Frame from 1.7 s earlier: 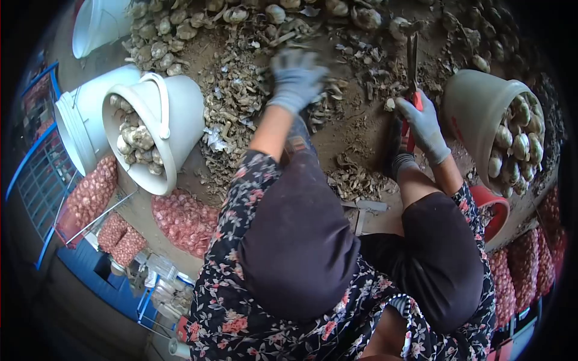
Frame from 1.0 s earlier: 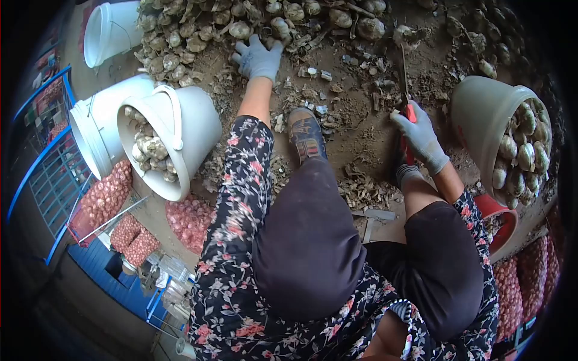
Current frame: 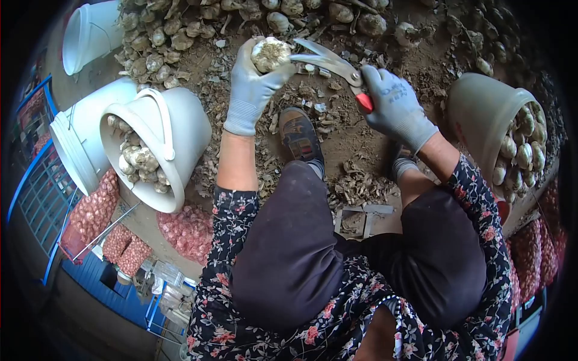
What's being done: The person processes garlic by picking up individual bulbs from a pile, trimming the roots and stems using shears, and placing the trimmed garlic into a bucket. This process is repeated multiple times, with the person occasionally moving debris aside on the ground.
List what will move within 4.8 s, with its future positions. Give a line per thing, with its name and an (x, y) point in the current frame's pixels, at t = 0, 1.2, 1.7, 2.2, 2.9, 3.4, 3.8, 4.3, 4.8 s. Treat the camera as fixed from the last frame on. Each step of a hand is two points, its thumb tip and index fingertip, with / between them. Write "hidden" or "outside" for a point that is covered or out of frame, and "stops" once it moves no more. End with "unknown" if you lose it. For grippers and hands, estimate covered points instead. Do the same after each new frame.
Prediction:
red-handled shears: (354, 78) (359, 110) (382, 103) (369, 99) (358, 98) (365, 105) (364, 105) (351, 103) (373, 101)
garlic bulb: (270, 54) (290, 77) (121, 157) hidden hidden hidden hidden hidden hidden
garlic bulb: (278, 23) (278, 23) (278, 23) (281, 20) (287, 53) (265, 84) (270, 85) (302, 81) (119, 146)
left hand: (290, 66)/(264, 40) (281, 74)/(287, 55) (133, 133)/(106, 145) (288, 26)/(272, 16) (280, 56)/(280, 46) (267, 81)/(260, 81) (278, 94)/(261, 71) (323, 102)/(310, 67) (134, 140)/(112, 146)
right hand: (363, 97)/(368, 77) (352, 136)/(355, 122) (366, 121)/(374, 130) (361, 121)/(370, 123) (350, 117)/(357, 120) (354, 120)/(364, 128) (355, 122)/(366, 127) (361, 118)/(366, 98) (373, 117)/(381, 107)

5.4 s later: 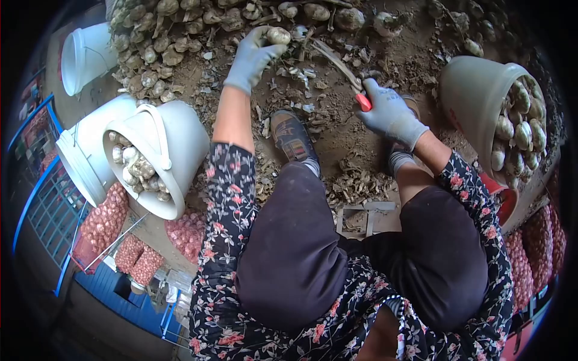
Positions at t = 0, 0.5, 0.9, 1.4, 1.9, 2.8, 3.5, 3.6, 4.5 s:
red-handled shears: (357, 88) (351, 83) (364, 92) (362, 90) (371, 82) (411, 110) (422, 151) (407, 152) (337, 90)
garlic bulb: (278, 36) (300, 57) (280, 58) (295, 62) hidden hidden hidden hidden (250, 93)
garlic bulb: (316, 12) (316, 12) (316, 12) (316, 12) (319, 11) (326, 23) hidden hidden (225, 48)
left hand: (286, 47)/(279, 29) (314, 76)/(305, 48) (297, 67)/(295, 50) (297, 66)/(299, 48) (331, 19)/(310, 13) (364, 74)/outside (397, 118)/(405, 47) (377, 118)/(352, 61) (237, 84)/(215, 38)
right hand: (358, 107)/(367, 94) (355, 100)/(364, 77) (356, 111)/(369, 98) (350, 109)/(358, 115) (364, 101)/(371, 98) (410, 169)/(433, 121) (410, 194)/(430, 157) (403, 194)/(423, 158) (329, 132)/(318, 110)

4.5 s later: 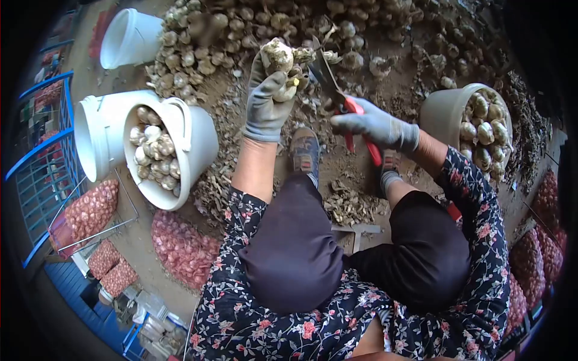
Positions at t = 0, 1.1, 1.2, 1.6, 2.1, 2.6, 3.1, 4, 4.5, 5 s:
red-handled shears: (340, 97) (383, 117) (384, 112) (378, 111) (375, 117) (371, 124) (361, 119) (371, 118) (385, 123) (392, 93)
garlic bulb: (352, 61) (352, 61) (355, 60) (338, 76) (328, 85) (309, 101) (313, 88) (327, 97) (137, 157) hidden
left hand: (280, 79)/(270, 49) (348, 67)/(333, 53) (361, 69)/(343, 51) (347, 86)/(330, 71) (339, 94)/(318, 75) (311, 108)/(307, 89) (315, 99)/(307, 77) (340, 114)/(329, 87) (157, 154)/(132, 149) (307, 88)/(303, 72)
right hand: (332, 124)/(325, 113) (369, 128)/(373, 132) (370, 122)/(374, 126) (379, 124)/(387, 116) (373, 130)/(379, 121) (370, 134)/(376, 130) (363, 133)/(368, 118) (374, 132)/(376, 115) (382, 134)/(390, 132) (390, 105)/(402, 105)

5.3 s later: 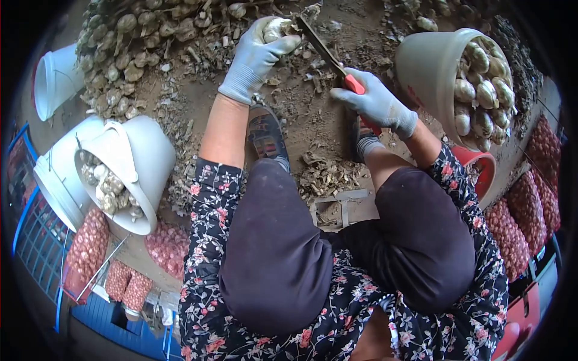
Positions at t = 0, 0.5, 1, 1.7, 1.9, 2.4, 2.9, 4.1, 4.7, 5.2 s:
red-handled shears: (343, 75) (341, 86) (317, 52) (318, 79) (318, 84) (321, 104) (316, 100) (322, 103) (320, 68) (304, 39)
large garlic bulb: (277, 32) (266, 51) (287, 69) (247, 72) (253, 77) (260, 97) (256, 103) hidden hidden hidden
garlic bulb: hidden hidden hidden hidden hidden hidden hidden (179, 30) (208, 5) (237, 33)
left hand: (298, 39)/(282, 19) (285, 64)/(271, 38) (285, 94)/(278, 40) (272, 90)/(247, 52) (281, 101)/(256, 59) (257, 110)/(274, 83) (279, 119)/(284, 91) (119, 204)/(93, 199) (219, 10)/outside (244, 44)/(226, 20)
right hand: (332, 92)/(341, 89) (330, 101)/(339, 94) (294, 78)/(291, 69) (324, 95)/(326, 70) (327, 98)/(327, 76) (333, 119)/(334, 101) (327, 115)/(324, 91) (337, 117)/(337, 106) (324, 81)/(326, 69) (288, 61)/(302, 61)

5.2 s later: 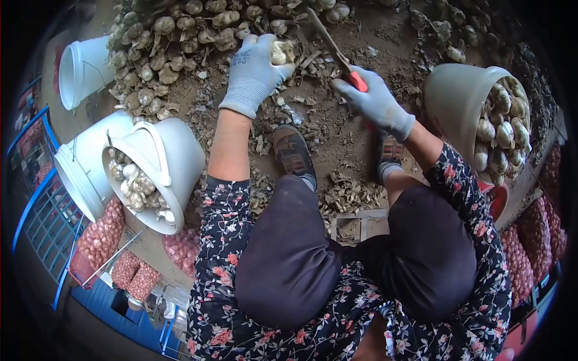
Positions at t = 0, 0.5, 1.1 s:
red-handled shears: (348, 69) (344, 95) (338, 98)
garlic bulb: (281, 52) (285, 64) (287, 77)
left hand: (289, 67)/(272, 39) (296, 86)/(285, 51) (310, 96)/(298, 71)
right hand: (332, 91)/(343, 90) (345, 117)/(352, 97) (346, 120)/(351, 99)

